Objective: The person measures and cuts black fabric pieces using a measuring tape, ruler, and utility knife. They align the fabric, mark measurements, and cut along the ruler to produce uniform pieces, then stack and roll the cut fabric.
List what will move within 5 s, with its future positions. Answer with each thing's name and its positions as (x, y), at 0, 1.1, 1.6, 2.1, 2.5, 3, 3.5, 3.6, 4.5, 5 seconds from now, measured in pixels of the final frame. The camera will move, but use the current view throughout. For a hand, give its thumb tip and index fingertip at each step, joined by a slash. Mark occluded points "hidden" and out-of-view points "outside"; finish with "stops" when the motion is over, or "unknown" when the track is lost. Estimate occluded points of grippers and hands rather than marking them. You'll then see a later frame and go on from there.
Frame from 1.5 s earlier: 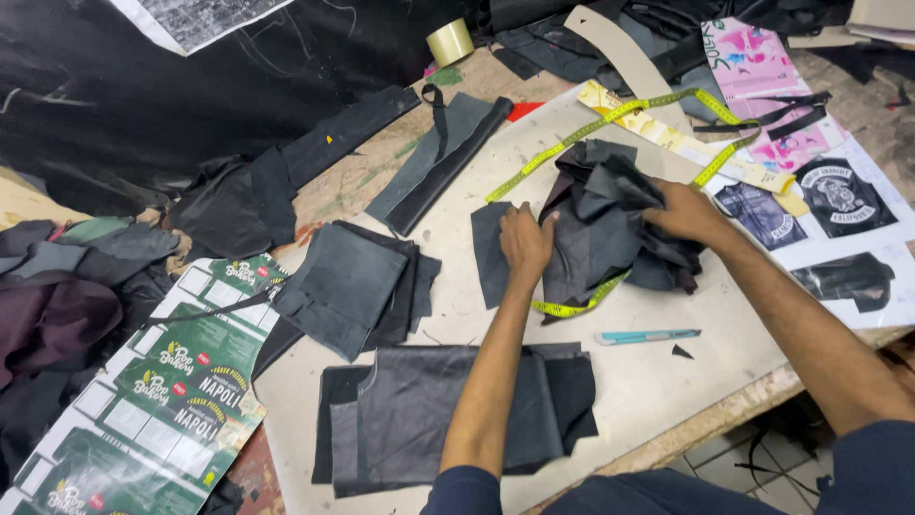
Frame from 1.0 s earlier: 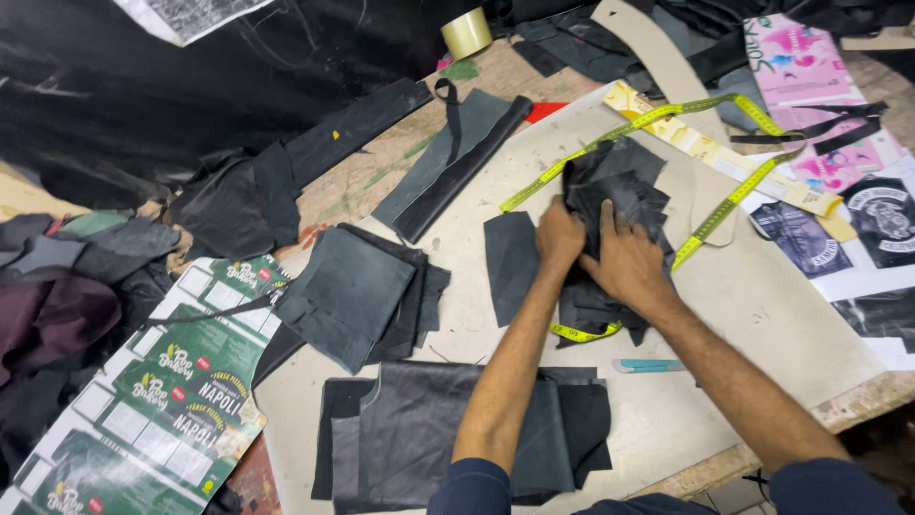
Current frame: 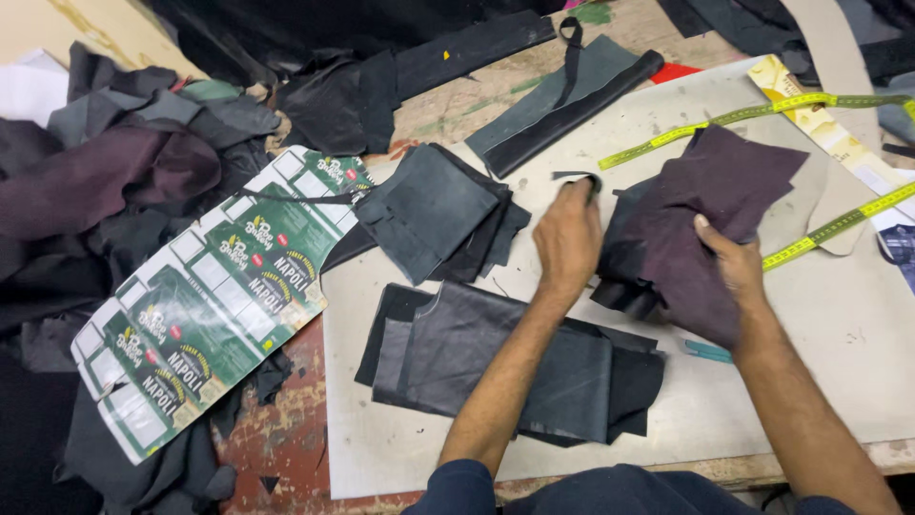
bunch of black and maroon fabric pieces: (693, 229) (735, 115) (457, 194) (452, 198) (448, 192) (443, 191) (492, 120) (531, 131) (516, 375) (519, 360)
small dark grey fabric piece: (586, 186) (571, 383) (571, 383) (571, 383) (571, 383) (571, 383) (571, 383) (571, 383) hidden hidden
stack of square grey fabric pieces: (436, 212) (436, 212) (436, 212) (409, 227) (408, 221) (405, 219) (496, 203) (539, 216) (557, 439) (550, 423)
yellow measuring tape: (844, 217) (699, 288) stops
left hand: (601, 204)/(594, 190) (581, 256)/(583, 234) (481, 267)/(467, 265) (462, 226)/(463, 226) (470, 237)/(461, 236) (484, 263)/(437, 235) (551, 458)/(547, 432) (572, 467)/(567, 439) (612, 391)/(607, 385) (584, 380)/(555, 378)
right hand: (700, 216)/(702, 194) (759, 84)/(771, 60) (439, 228)/(419, 187) (475, 258)/(443, 200) (469, 240)/(432, 196) (464, 226)/(436, 198) (522, 163)/(517, 162) (571, 179)/(563, 181) (576, 323)/(537, 357) (595, 345)/(535, 353)

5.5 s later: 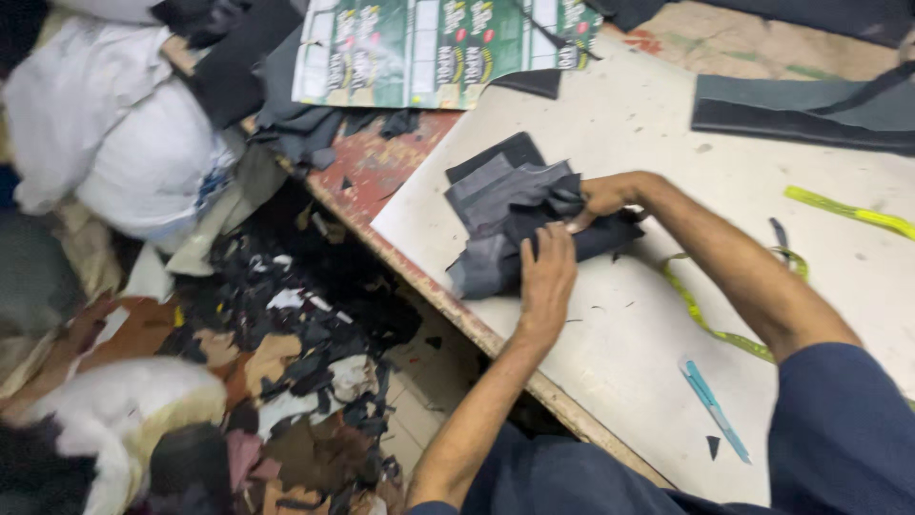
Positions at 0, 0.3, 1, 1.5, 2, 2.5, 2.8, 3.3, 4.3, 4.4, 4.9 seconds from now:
stack of large black fabric panels: (529, 222) (524, 205) (517, 192) (509, 177) (490, 207) (550, 96) (555, 113) stops
rectangular grey-black fabric piece: (808, 113) (808, 113) (808, 113) (808, 113) (808, 113) (808, 113) (808, 113) (755, 91) (521, 296) (522, 296) (523, 284)
long thin black fabric strip: (865, 93) (865, 93) (865, 93) (865, 93) (865, 93) (865, 93) (865, 93) (841, 79) (507, 355) stops
left hand: (559, 259)/(558, 222) (541, 254)/(535, 220) (521, 229)/(496, 170) (509, 220)/(491, 156) (492, 216)/(494, 215) (508, 101)/(530, 97) (531, 132)/(487, 88) (496, 178)/(485, 135) (487, 224)/(485, 204) (487, 220)/(479, 201) (482, 199)/(481, 188)
right hand: (562, 240)/(554, 221) (561, 221)/(539, 184) (546, 226)/(519, 178) (532, 205)/(501, 159) (493, 231)/(507, 200) (523, 142)/(591, 92) (556, 122)/(599, 97) (746, 143)/(744, 133) (640, 348)/(659, 342) (631, 340)/(656, 335) (649, 289)/(656, 285)

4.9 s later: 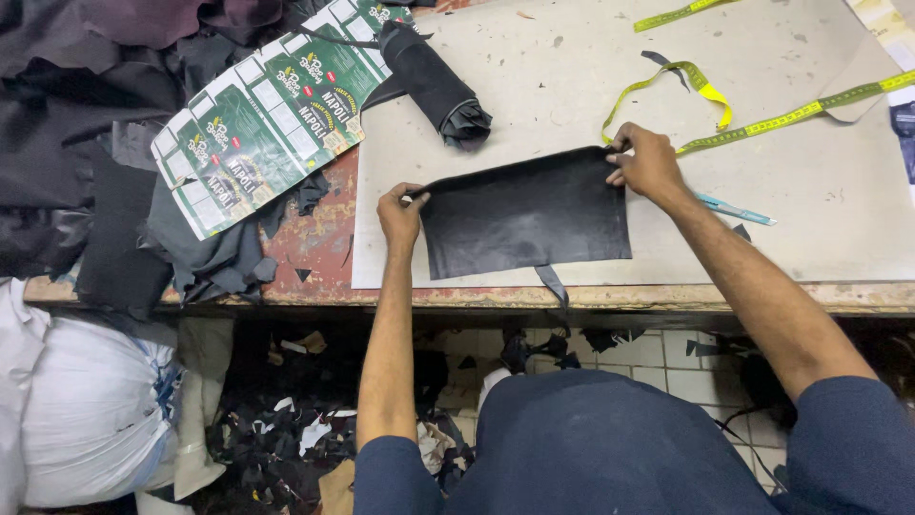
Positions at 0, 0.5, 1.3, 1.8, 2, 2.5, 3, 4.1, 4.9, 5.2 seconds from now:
rectangular grey-black fabric piece: (523, 215) (527, 232) (531, 232) (536, 229) (535, 228) (529, 227) (511, 233) (511, 234) (529, 249) (559, 255)
left hand: (429, 191)/(422, 183) (428, 252)/(439, 236) (524, 230)/(530, 205) (528, 228)/(530, 200) (529, 226)/(531, 197) (526, 226)/(527, 197) (514, 230)/(518, 203) (506, 236)/(509, 209) (482, 248)/(480, 234) (479, 186)/(472, 183)
right hand: (608, 158)/(611, 151) (641, 231)/(615, 217) (635, 256)/(618, 231) (639, 220)/(607, 207) (584, 212)/(561, 205) (587, 232)/(585, 201) (577, 238)/(580, 202) (573, 242)/(577, 204) (598, 228)/(593, 210) (651, 262)/(656, 242)

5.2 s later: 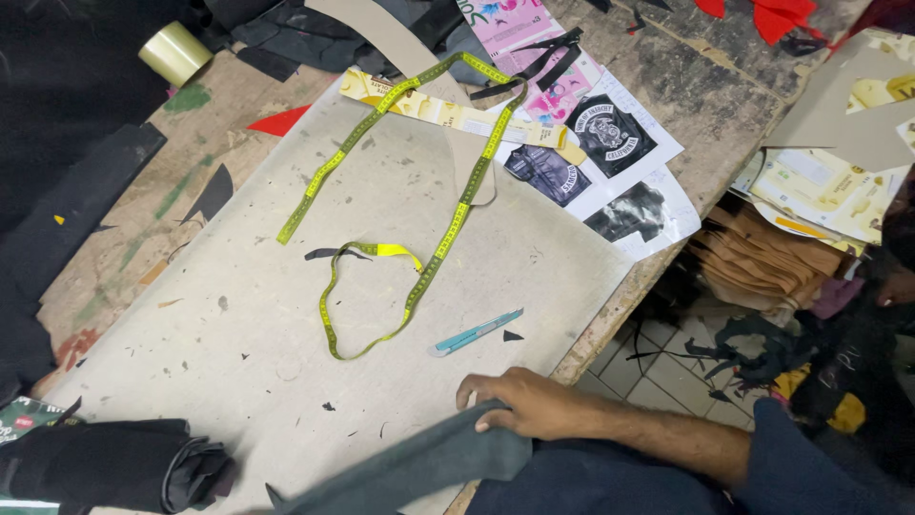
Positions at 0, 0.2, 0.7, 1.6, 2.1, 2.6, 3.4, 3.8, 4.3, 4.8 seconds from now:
rectangular grey-black fabric piece: (407, 469) (391, 408) (397, 406) (399, 408) (394, 419) (400, 410) (401, 415) (400, 412) (404, 405) (407, 404)
left hand: (281, 456)/(274, 453) (289, 405)/(275, 406) (290, 393)/(282, 393) (289, 393)/(282, 398) (281, 402)/(266, 409) (280, 400)/(270, 411) (280, 409)/(269, 420) (278, 408)/(267, 417) (281, 407)/(276, 416) (285, 401)/(280, 403)
right hand: (476, 431)/(464, 401) (474, 401)/(457, 361) (474, 403)/(458, 381) (495, 428)/(461, 383) (657, 213)/(629, 184) (638, 249)/(616, 214) (643, 244)/(622, 212) (644, 240)/(623, 207) (647, 236)/(626, 207) (644, 226)/(622, 197)

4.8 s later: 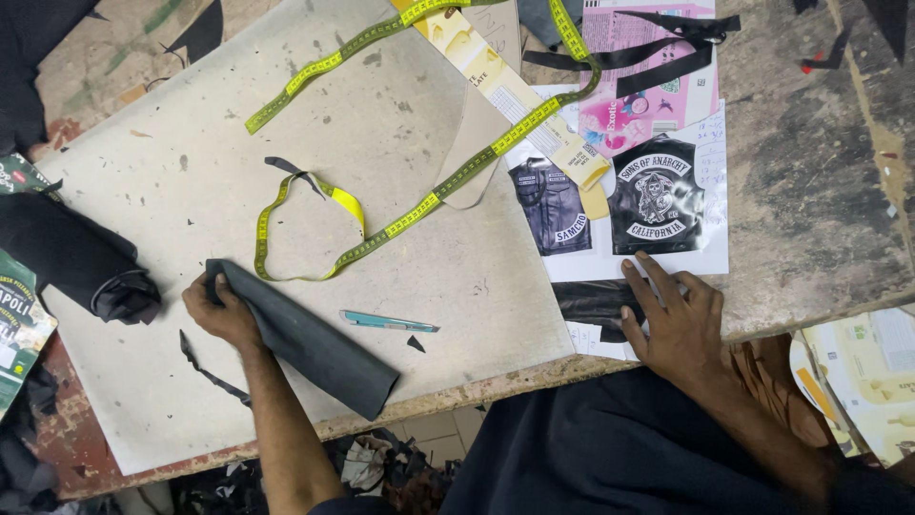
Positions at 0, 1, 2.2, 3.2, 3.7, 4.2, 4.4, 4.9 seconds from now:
rectangular grey-black fabric piece: (305, 339) (308, 324) outside stops
long thin black fabric strip: (214, 378) (214, 378) (214, 378) (214, 378) (228, 404) (206, 418) (208, 420) (138, 475)
yellow measuring tape: (440, 195) (440, 195) (452, 176) outside (388, 75) stops
yellow printed cardboard strip: (508, 93) (508, 93) (508, 93) (508, 93) (508, 93) outside (398, 26) (398, 26)
left hand: (218, 274)/(212, 273) (211, 258)/(209, 256) (261, 70)/(240, 63) outside (288, 323)/(243, 328) (254, 390)/(228, 397) (269, 380)/(253, 390) (227, 386)/(244, 378)
right hand: (627, 309)/(627, 266) (630, 307)/(633, 265) (748, 218)/(747, 201) outside (554, 230)/(518, 211) (520, 103)/(495, 85) (526, 163)/(506, 144) (252, 394)/(218, 360)

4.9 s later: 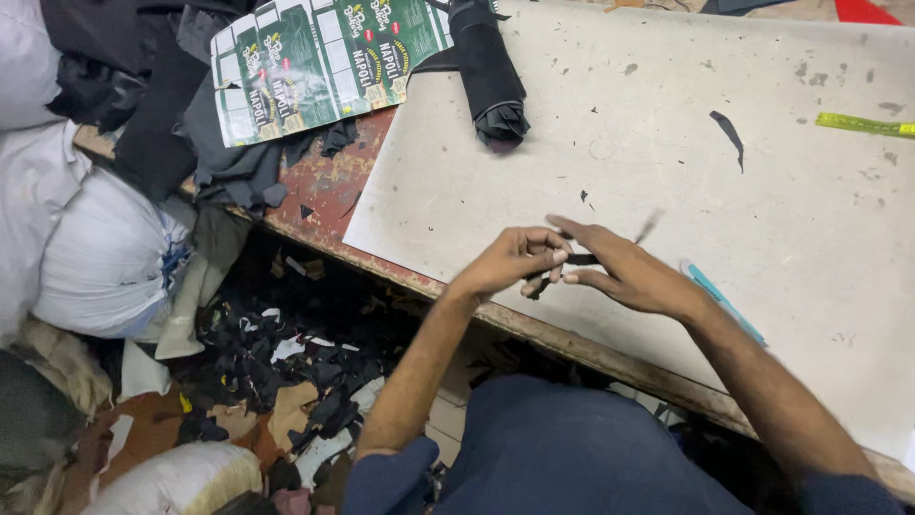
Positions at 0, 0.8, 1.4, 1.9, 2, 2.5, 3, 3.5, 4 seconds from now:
stack of large black fabric panels: (488, 69) (488, 69) (488, 69) (503, 75) (502, 75) (624, 221) (627, 284) (620, 288) (619, 289)
long thin black fabric strip: (579, 259) (556, 159) (459, 17) (505, 59) (517, 70) (599, 144) (653, 252) (608, 320) (597, 347)
left hand: (555, 254)/(560, 259) (525, 200)/(513, 216) (449, 62)/(443, 77) (479, 67)/(481, 88) (484, 51)/(490, 68) (622, 244)/(623, 207) (651, 300)/(645, 254) (622, 270)/(635, 252) (566, 338)/(563, 332)
right hand: (576, 276)/(568, 230) (671, 191)/(673, 216) (536, 35)/(542, 55) (519, 54)/(525, 66) (524, 47)/(528, 67) (650, 188)/(656, 196) (678, 237)/(688, 238) (614, 309)/(616, 308) (603, 315)/(604, 303)

